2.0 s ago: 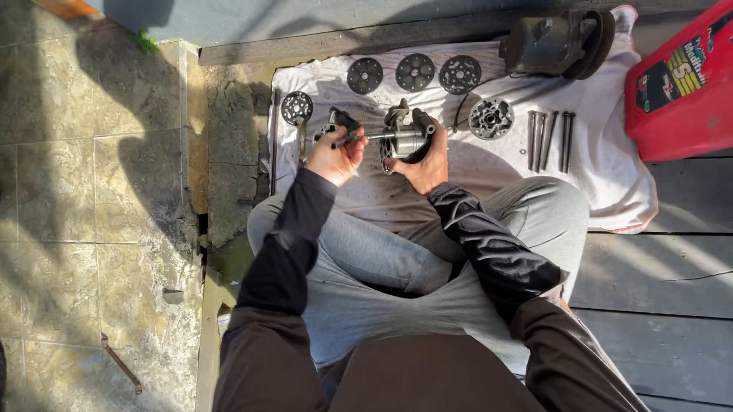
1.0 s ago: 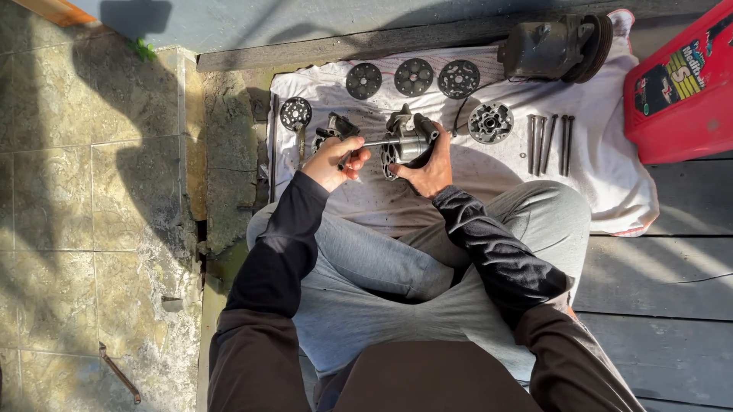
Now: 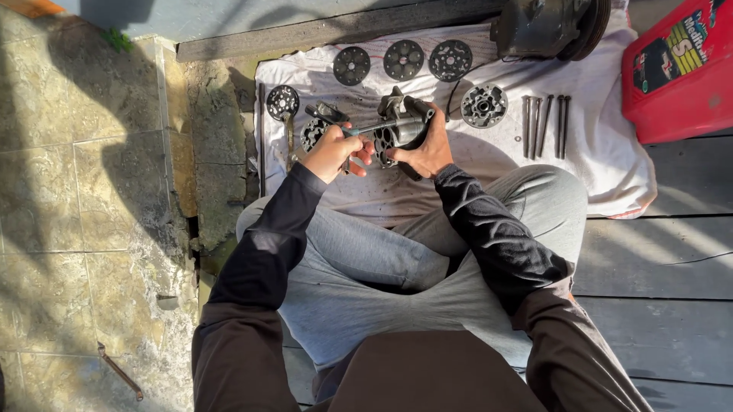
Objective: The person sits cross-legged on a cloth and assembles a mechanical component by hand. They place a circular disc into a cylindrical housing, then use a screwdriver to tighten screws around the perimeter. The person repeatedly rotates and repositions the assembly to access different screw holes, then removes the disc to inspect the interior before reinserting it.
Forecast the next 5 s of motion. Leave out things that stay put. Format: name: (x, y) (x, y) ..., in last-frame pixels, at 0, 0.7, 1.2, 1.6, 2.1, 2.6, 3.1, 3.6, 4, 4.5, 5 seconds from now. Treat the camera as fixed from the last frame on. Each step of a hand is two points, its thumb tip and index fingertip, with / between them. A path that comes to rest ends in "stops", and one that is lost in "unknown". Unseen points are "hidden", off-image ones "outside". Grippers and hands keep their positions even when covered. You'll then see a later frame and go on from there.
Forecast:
Y-shaped socket wrench: (348, 133) (345, 122) (360, 110) (363, 112) (367, 123) (362, 116) (358, 125) (330, 107) (327, 135) (333, 154) (334, 151)
left hand: (360, 144)/(354, 131) (363, 103)/(372, 116) (373, 100)/(366, 103) (377, 111)/(371, 106) (379, 112)/(373, 108) (380, 112)/(366, 106) (377, 118)/(364, 112) (359, 91)/(360, 94) (346, 125)/(349, 123) (359, 150)/(356, 148) (349, 151)/(351, 142)
right hand: (379, 152)/(421, 99) (383, 149)/(418, 102) (389, 140)/(422, 104) (391, 141)/(425, 105) (392, 145)/(427, 108) (383, 145)/(422, 106) (386, 146)/(425, 106) (402, 141)/(427, 113) (380, 151)/(415, 109) (386, 132)/(422, 110) (393, 137)/(423, 108)

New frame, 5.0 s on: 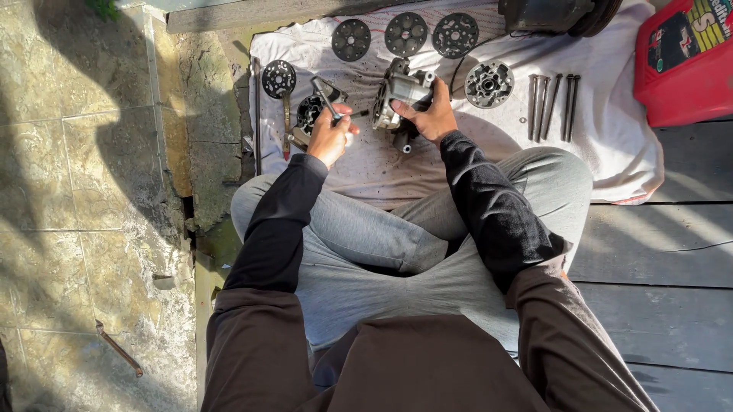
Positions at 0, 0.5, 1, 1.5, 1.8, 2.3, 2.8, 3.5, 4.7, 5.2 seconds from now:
cylindrical metal compressor housing: (403, 101) (397, 101) (405, 103) (407, 103) (407, 97) (406, 95) (404, 96) (399, 88) (405, 94) (391, 114)
Y-shaped socket wrench: (337, 116) (337, 116) (351, 144) (353, 151) (357, 156) stops
left hand: (347, 120)/(349, 110) (347, 121)/(352, 115) (357, 148)/(359, 145) (366, 148)/(364, 123) (409, 122)/(382, 98) (401, 116)/(374, 89) (419, 127)/(378, 84) (397, 105)/(364, 79) (385, 113)/(369, 74) (370, 91)/(370, 110)
right hand: (394, 106)/(427, 76) (399, 104)/(422, 75) (419, 103)/(436, 75) (430, 108)/(441, 79) (438, 108)/(446, 77) (440, 112)/(438, 76) (415, 104)/(423, 79) (434, 97)/(433, 91) (431, 117)/(433, 133) (411, 143)/(415, 163)

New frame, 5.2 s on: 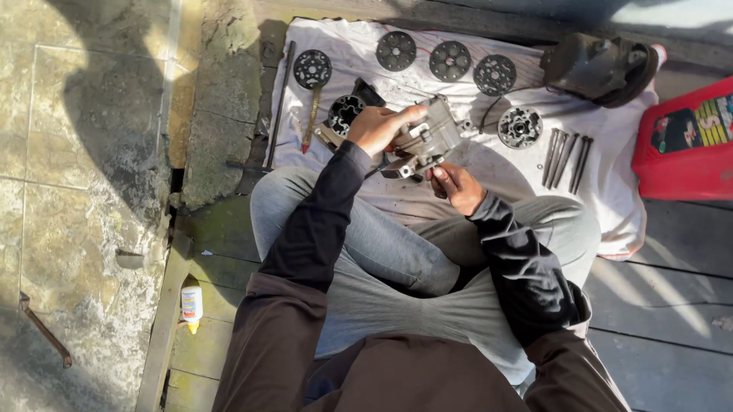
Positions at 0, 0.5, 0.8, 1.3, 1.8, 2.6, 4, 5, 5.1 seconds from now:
cylindrical metal compressor housing: (426, 137) (430, 135) (445, 132) (465, 125) (450, 127) (466, 136) (457, 124) (455, 118) (448, 112)
left hand: (422, 114)/(405, 128) (424, 109)/(401, 140) (432, 109)/(406, 122) (450, 119)/(435, 97) (436, 120)/(428, 97) (460, 170)/(441, 98) (453, 147)/(409, 77) (444, 144)/(404, 63) (435, 132)/(397, 58)
right hand: (435, 168)/(432, 188) (428, 171)/(440, 170) (438, 156)/(444, 166) (453, 165)/(462, 171) (463, 163)/(444, 173) (422, 149)/(432, 133) (430, 164)/(438, 140) (450, 174)/(453, 145) (463, 167)/(449, 143)

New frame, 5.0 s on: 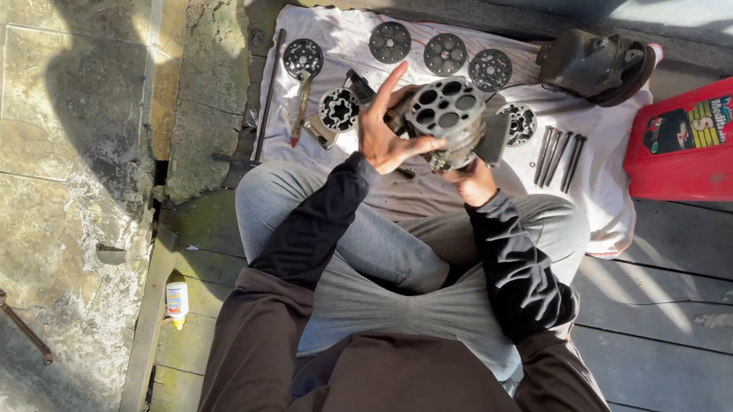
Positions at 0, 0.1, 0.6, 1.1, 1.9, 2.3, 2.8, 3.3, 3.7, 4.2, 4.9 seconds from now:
cylindrical metal compressor housing: (451, 119) (444, 112) (431, 110) (427, 111) (411, 99) (428, 99) (443, 124) (445, 127) (446, 127) (450, 124) (441, 117)
left hand: (441, 145)/(402, 61) (432, 132)/(394, 56) (409, 108)/(396, 74) (405, 95)/(405, 93) (377, 80)/(398, 88) (415, 100)/(394, 80) (446, 151)/(432, 102) (444, 150)/(432, 107) (444, 150)/(431, 109) (443, 151)/(429, 92) (431, 142)/(417, 84)
right hand: (444, 175)/(448, 145) (458, 168)/(444, 143) (465, 141)/(456, 143) (478, 137)/(499, 118) (483, 136)/(473, 136) (486, 136)/(465, 124) (467, 138)/(467, 129) (448, 145)/(469, 127) (449, 145)/(469, 127) (464, 133)/(482, 125) (451, 138)/(467, 124)

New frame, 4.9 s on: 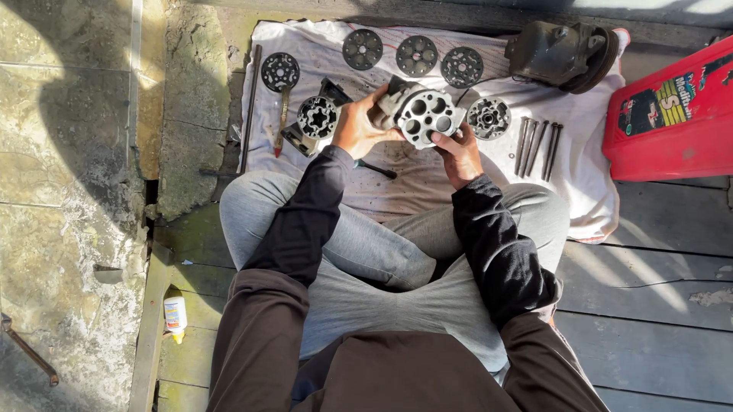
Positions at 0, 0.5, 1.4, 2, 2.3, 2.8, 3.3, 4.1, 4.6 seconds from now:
cylindrical metal compressor housing: (420, 114) (425, 118) (416, 116) (407, 113) (409, 117) (408, 125) (417, 128) stops
left hand: (412, 139)/(394, 85) (402, 130)/(397, 85) (413, 119)/(385, 94) (382, 107)/(387, 106) (387, 105)/(394, 105) (403, 112)/(398, 98) (425, 136)/(396, 82) (433, 147)/(410, 91) (436, 132)/(412, 98)
right hand: (431, 134)/(447, 120) (437, 131)/(448, 123) (432, 151)/(455, 135) (440, 136)/(447, 116) (435, 148)/(456, 110) (439, 135)/(447, 122) (452, 130)/(448, 129) (439, 130)/(447, 130) (440, 125)/(446, 131)

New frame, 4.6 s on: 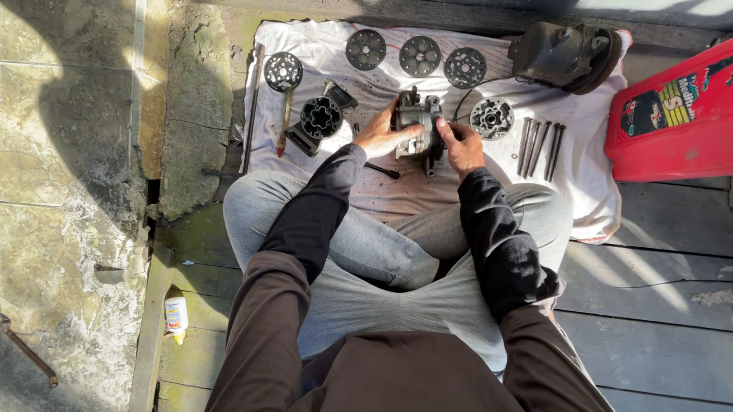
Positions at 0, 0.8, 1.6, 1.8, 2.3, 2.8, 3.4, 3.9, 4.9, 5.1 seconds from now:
cylindrical metal compressor housing: (417, 128) (422, 125) (418, 125) (416, 122) (413, 116) (413, 114) (409, 130) (416, 161) stops
thin perforated metal disc: (283, 71) (283, 71) (283, 71) (275, 66) (277, 63) (274, 62) (294, 43) (390, 129) (414, 128) (410, 134)
left hand: (434, 128)/(410, 95) (388, 88)/(369, 74) (267, 92)/(268, 86) (274, 87)/(269, 76) (278, 79)/(265, 55) (285, 86)/(262, 57) (281, 35)/(287, 36) (382, 113)/(375, 101) (402, 127)/(394, 111) (403, 133)/(396, 121)
right hand: (438, 121)/(444, 127) (437, 119)/(444, 124) (440, 120)/(446, 122) (439, 119)/(445, 121) (437, 117)/(442, 121) (437, 118)/(443, 120) (431, 129)/(448, 126) (457, 136)/(454, 126) (415, 140)/(444, 108) (420, 138)/(438, 118)

